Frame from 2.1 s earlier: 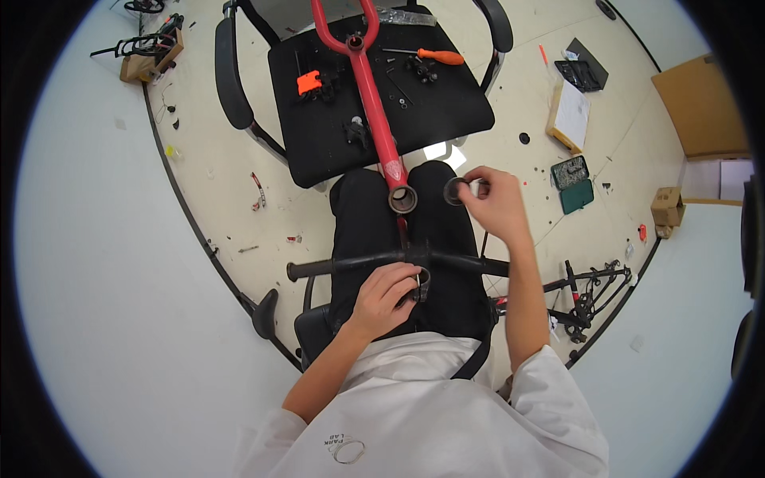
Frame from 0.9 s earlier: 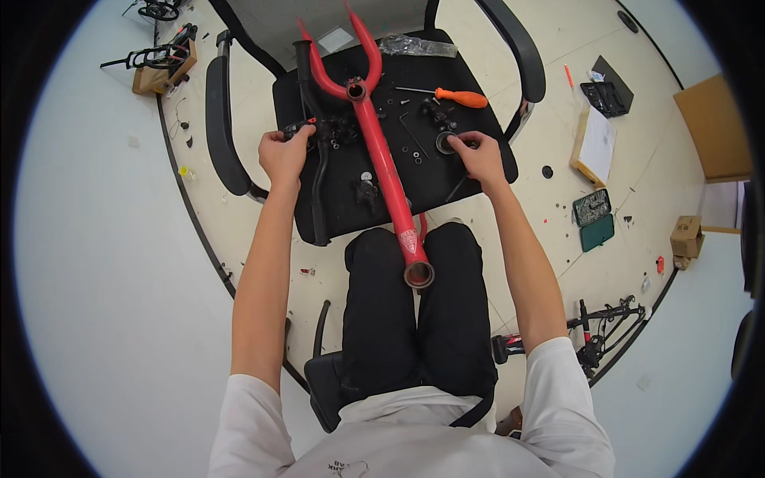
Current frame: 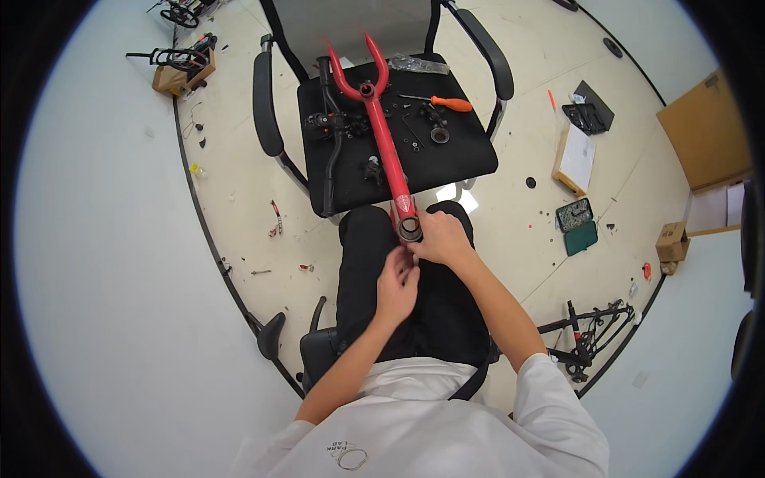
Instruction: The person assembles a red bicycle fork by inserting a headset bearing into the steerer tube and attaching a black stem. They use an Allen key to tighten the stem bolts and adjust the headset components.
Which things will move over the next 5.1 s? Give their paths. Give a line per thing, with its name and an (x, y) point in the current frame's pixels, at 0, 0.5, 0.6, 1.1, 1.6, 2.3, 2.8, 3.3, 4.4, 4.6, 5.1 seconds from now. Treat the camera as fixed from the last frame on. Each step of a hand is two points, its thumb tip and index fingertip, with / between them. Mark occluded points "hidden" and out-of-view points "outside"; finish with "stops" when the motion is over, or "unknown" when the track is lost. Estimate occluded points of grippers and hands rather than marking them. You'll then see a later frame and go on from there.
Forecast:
red bicycle fork: (396, 220) (409, 258) (406, 259) (405, 262) (402, 243) (401, 237) (405, 244) hidden (384, 254) (378, 264) (380, 301)
large black Allen key: (449, 228) (450, 258) (450, 265) (450, 263) (439, 259) (426, 251) (437, 304) hidden (500, 257) (511, 232) (501, 230)
left hand: (417, 269)/(402, 245) (413, 240)/(404, 206) (411, 236)/(399, 208) (417, 236)/(418, 224) (414, 245)/(410, 230) (410, 247)/(406, 233) (396, 256)/(391, 257) (415, 280)/(409, 283) (379, 274)/(371, 280) (367, 289)/(359, 293) (368, 340)/(362, 340)
right hand: (415, 244)/(424, 227) (423, 235)/(428, 216) (426, 234)/(431, 216) (433, 229)/(440, 224) (435, 220)/(442, 222) (442, 217)/(444, 224) (466, 254)/(460, 255) (541, 262)/(545, 267) (527, 241)/(528, 244) (520, 239)/(524, 234) (508, 233)/(516, 226)

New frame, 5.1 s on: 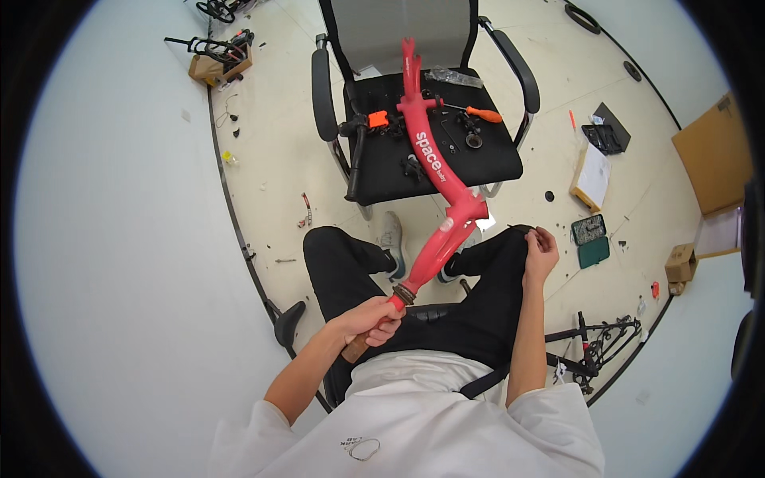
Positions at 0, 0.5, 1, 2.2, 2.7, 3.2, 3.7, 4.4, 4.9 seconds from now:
red bicycle fork: (415, 280) (415, 206) (417, 200) (415, 174) (404, 163) (408, 178) (405, 193) (408, 273) (408, 261)
left hand: (400, 316)/(393, 316) (399, 254)/(406, 259) (394, 253)/(405, 257) (427, 185)/(425, 201) (410, 162)/(409, 176) (415, 190)/(418, 201) (417, 229)/(411, 226) (380, 291)/(375, 276) (383, 268)/(383, 263)

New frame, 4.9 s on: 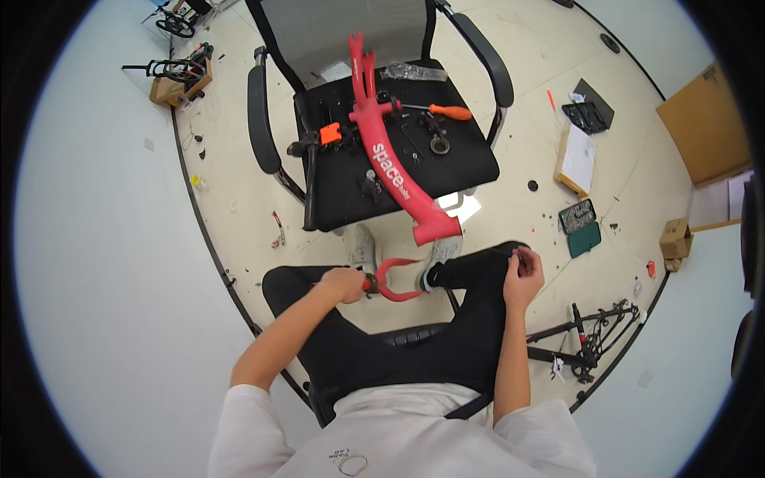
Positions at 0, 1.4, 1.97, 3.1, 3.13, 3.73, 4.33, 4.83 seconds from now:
red bicycle fork: (382, 282) hidden hidden (387, 238) (389, 240) (376, 258) (351, 293) (422, 121)
large black Allen key: (507, 253) (486, 260) (480, 263) (489, 230) (486, 232) (484, 239) (473, 215) (466, 217)
left hand: (357, 292)/(357, 285) (380, 273)/(380, 264) (385, 269)/(384, 260) (415, 270)/(406, 277) (416, 275)/(406, 283) (396, 262)/(395, 268) (332, 325)/(331, 320) (414, 141)/(410, 138)
right hand: (514, 256)/(519, 249) (498, 269)/(500, 259) (492, 273)/(494, 264) (509, 217)/(513, 213) (509, 216)/(514, 213) (513, 228)/(522, 230) (497, 209)/(499, 207) (484, 208)/(486, 206)

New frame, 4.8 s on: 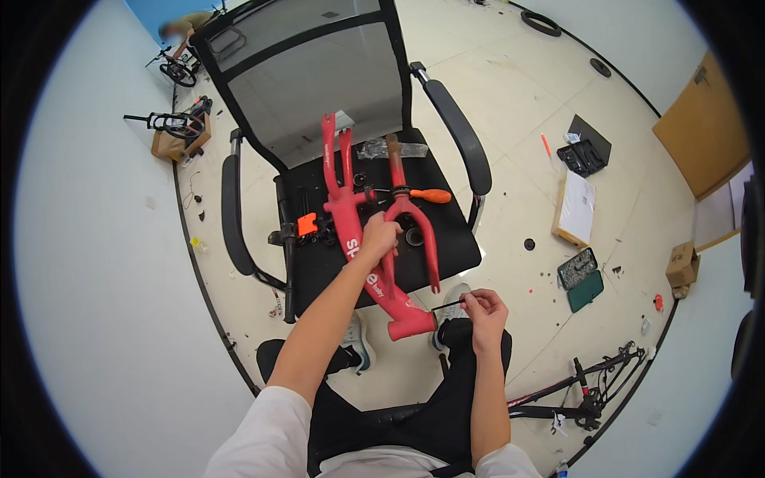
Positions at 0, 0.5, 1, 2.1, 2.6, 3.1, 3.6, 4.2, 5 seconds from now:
black handlebar with stem: (288, 232) (288, 232) (301, 233) (317, 228) (298, 241) (280, 239) (286, 240) (288, 236) (288, 229)
large black Allen key: (449, 305) (454, 305) (455, 273) (383, 282) (387, 279) (393, 274) (369, 244) (404, 207) (382, 203)
left hand: (397, 227)/(395, 221) (316, 269)/(301, 257) (316, 262)/(308, 259) (326, 249)/(338, 260) (300, 244)/(306, 262) (275, 245)/(292, 262) (277, 244)/(291, 264) (282, 243)/(301, 257) (285, 239)/(302, 252)
right hand: (468, 295)/(470, 293) (474, 296)/(479, 293) (481, 253)/(489, 247) (377, 241)/(366, 244) (387, 229)/(379, 234) (391, 228)/(383, 233) (354, 241)/(354, 240) (407, 195)/(408, 179) (401, 242)/(402, 230)

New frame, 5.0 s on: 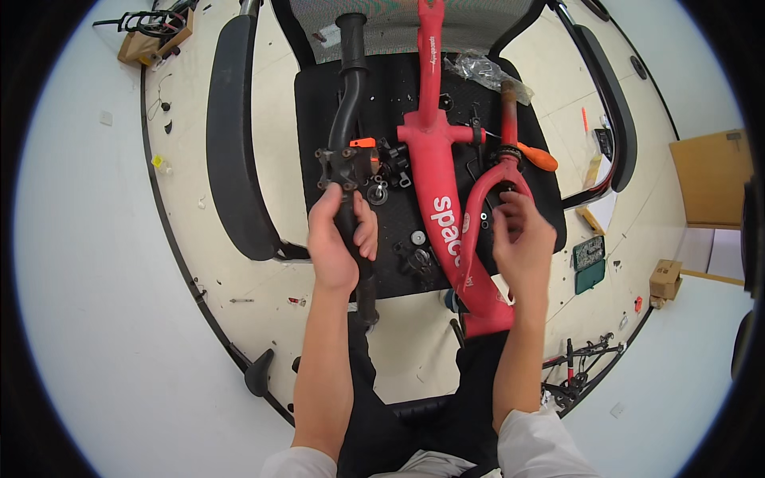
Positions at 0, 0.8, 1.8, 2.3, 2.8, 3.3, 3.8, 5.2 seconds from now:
black handlebar with stem: (338, 167) (357, 172) (401, 193) (405, 193) (376, 212) (409, 219) (434, 224) (418, 215)
thin black Allen key: hidden (493, 230) (473, 214) (469, 211) (468, 210) (464, 219) (462, 218) (440, 212)
left hand: (325, 184)/(355, 211) (338, 187)/(368, 214) (395, 184)/(413, 220) (404, 181)/(404, 195) (381, 193)/(407, 190) (418, 209)/(423, 201) (447, 205)/(426, 201) (429, 192)/(413, 201)
right hand: (499, 213)/(502, 196) (501, 241)/(500, 233) (481, 207)/(470, 235) (479, 208)/(466, 233) (474, 209)/(461, 230) (465, 225)/(448, 229) (465, 224)/(457, 222) (442, 219)/(446, 209)

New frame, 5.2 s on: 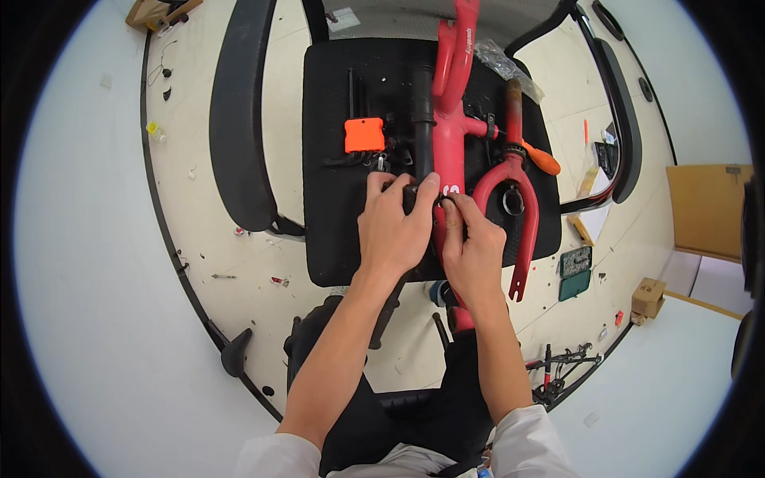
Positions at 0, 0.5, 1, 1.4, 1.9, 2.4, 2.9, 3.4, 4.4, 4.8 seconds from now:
black handlebar with stem: (418, 201) (423, 206) (415, 201) (410, 197) (398, 191) (397, 194) (395, 192) (407, 193) (404, 194) (414, 191)
thin black Allen key: (443, 200) (450, 208) (477, 196) (471, 172) (402, 212) (454, 220) (460, 177) (470, 196) (484, 219) (482, 208)
left hand: (433, 178)/(413, 186) (434, 187)/(418, 195) (420, 178)/(419, 197) (419, 177)/(414, 190) (413, 187)/(393, 158) (401, 163)/(402, 180) (399, 162)/(407, 185) (418, 166)/(412, 172) (423, 177)/(411, 192) (419, 173)/(417, 189)
right hand: (444, 207)/(448, 197) (455, 221)/(457, 205) (502, 201)/(498, 186) (505, 126)/(496, 135) (368, 279)/(371, 271) (483, 261)/(480, 248) (517, 176)/(505, 174) (520, 196)/(508, 195) (519, 198)/(514, 200) (535, 199)/(522, 195)

